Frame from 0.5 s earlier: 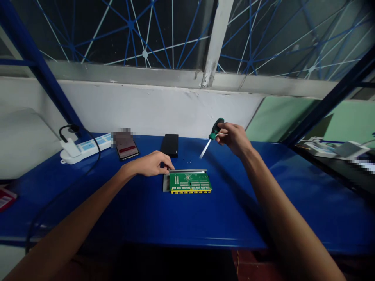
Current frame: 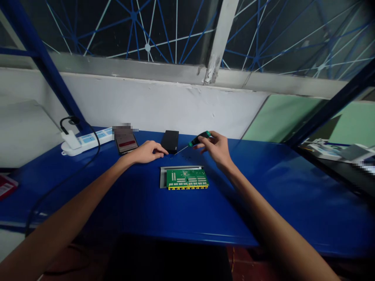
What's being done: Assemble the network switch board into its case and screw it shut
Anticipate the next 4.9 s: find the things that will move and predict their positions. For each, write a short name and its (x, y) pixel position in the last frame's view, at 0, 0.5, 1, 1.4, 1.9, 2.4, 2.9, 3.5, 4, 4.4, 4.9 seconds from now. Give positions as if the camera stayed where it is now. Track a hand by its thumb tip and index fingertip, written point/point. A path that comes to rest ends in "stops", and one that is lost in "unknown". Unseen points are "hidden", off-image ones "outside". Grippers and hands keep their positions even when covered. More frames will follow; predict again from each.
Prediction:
green and black screwdriver: (193, 144) (190, 145) (193, 144) (192, 143) (192, 142) (192, 141) (193, 140) (203, 139) (196, 148) (194, 149) (192, 151)
left hand: (164, 155)/(169, 155) (167, 159)/(172, 159) (170, 157)/(173, 152) (170, 157)/(172, 156) (172, 156)/(170, 156) (172, 155)/(168, 157) (175, 157)/(171, 154) (185, 157)/(189, 156) (193, 170)/(192, 169) (191, 171)/(191, 170) (189, 172)/(189, 171)
right hand: (198, 137)/(201, 138) (195, 140)/(198, 143) (199, 136)/(202, 138) (199, 136)/(201, 138) (200, 135)/(202, 137) (198, 135)/(200, 136) (200, 133)/(203, 135) (209, 128)/(213, 120) (196, 140)/(197, 126) (194, 142)/(194, 130) (191, 145)/(191, 133)

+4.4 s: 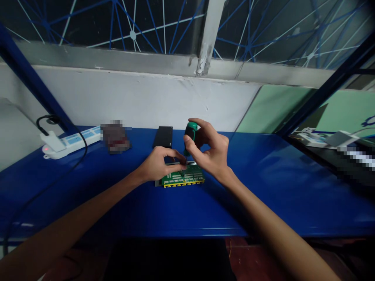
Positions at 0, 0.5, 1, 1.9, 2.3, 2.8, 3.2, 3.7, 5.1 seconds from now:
right hand: (187, 137)/(188, 123) (185, 140)/(185, 127) (188, 138)/(187, 125) (184, 145)/(185, 125) (184, 145)/(185, 125) (181, 146)/(184, 126) (180, 146)/(182, 127) (179, 147)/(182, 127) (190, 142)/(182, 128)

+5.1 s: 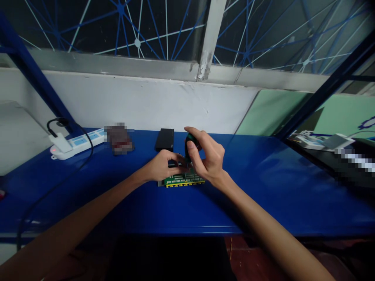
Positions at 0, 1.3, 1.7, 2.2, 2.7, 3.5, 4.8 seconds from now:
green and black screwdriver: (189, 152) (188, 151) (187, 150) (188, 150) (189, 148) (189, 147) (183, 144)
left hand: (189, 171)/(190, 171) (189, 172)/(188, 174) (187, 172)/(191, 175) (188, 175)/(186, 171) (188, 176)/(185, 172) (187, 175)/(186, 174) (158, 150)/(167, 149)
right hand: (192, 144)/(184, 131) (187, 148)/(185, 131) (188, 149)/(186, 130) (184, 147)/(183, 132) (182, 146)/(184, 131) (187, 144)/(185, 131) (180, 145)/(187, 138)

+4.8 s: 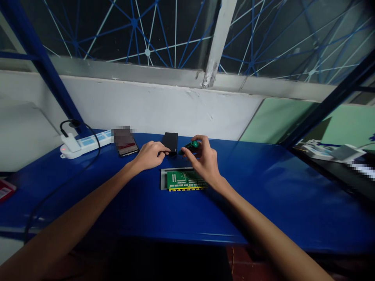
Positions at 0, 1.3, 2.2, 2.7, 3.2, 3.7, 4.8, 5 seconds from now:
green and black screwdriver: (187, 148) (192, 143) (190, 144) (190, 145) (190, 145) (192, 144) (214, 144) (211, 146)
left hand: (162, 153)/(171, 153) (171, 152)/(171, 154) (170, 154)/(170, 156) (170, 155)/(170, 157) (170, 155)/(171, 156) (171, 154)/(172, 155) (193, 188)/(194, 167) (196, 198)/(198, 170)
right hand: (185, 149)/(192, 142) (195, 139)/(205, 133) (192, 142)/(201, 135) (192, 142)/(200, 136) (192, 142)/(201, 135) (194, 140)/(205, 133) (215, 133)/(219, 125) (212, 135)/(215, 127)

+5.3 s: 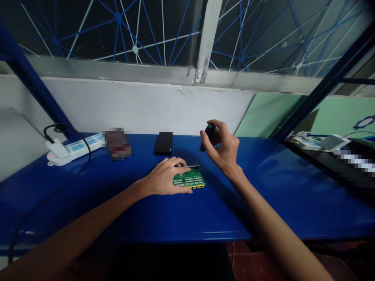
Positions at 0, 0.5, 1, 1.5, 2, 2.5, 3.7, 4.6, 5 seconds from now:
left hand: (192, 193)/(193, 172) (189, 191)/(191, 172) (189, 190)/(192, 172) (189, 195)/(192, 172) (189, 194)/(192, 171) (189, 195)/(191, 171) (158, 146)/(156, 149) (162, 154)/(160, 158) (158, 158)/(162, 158)
right hand: (204, 134)/(206, 125) (202, 135)/(203, 126) (203, 138)/(201, 127) (201, 136)/(198, 124) (198, 136)/(200, 128) (201, 135)/(199, 125) stops

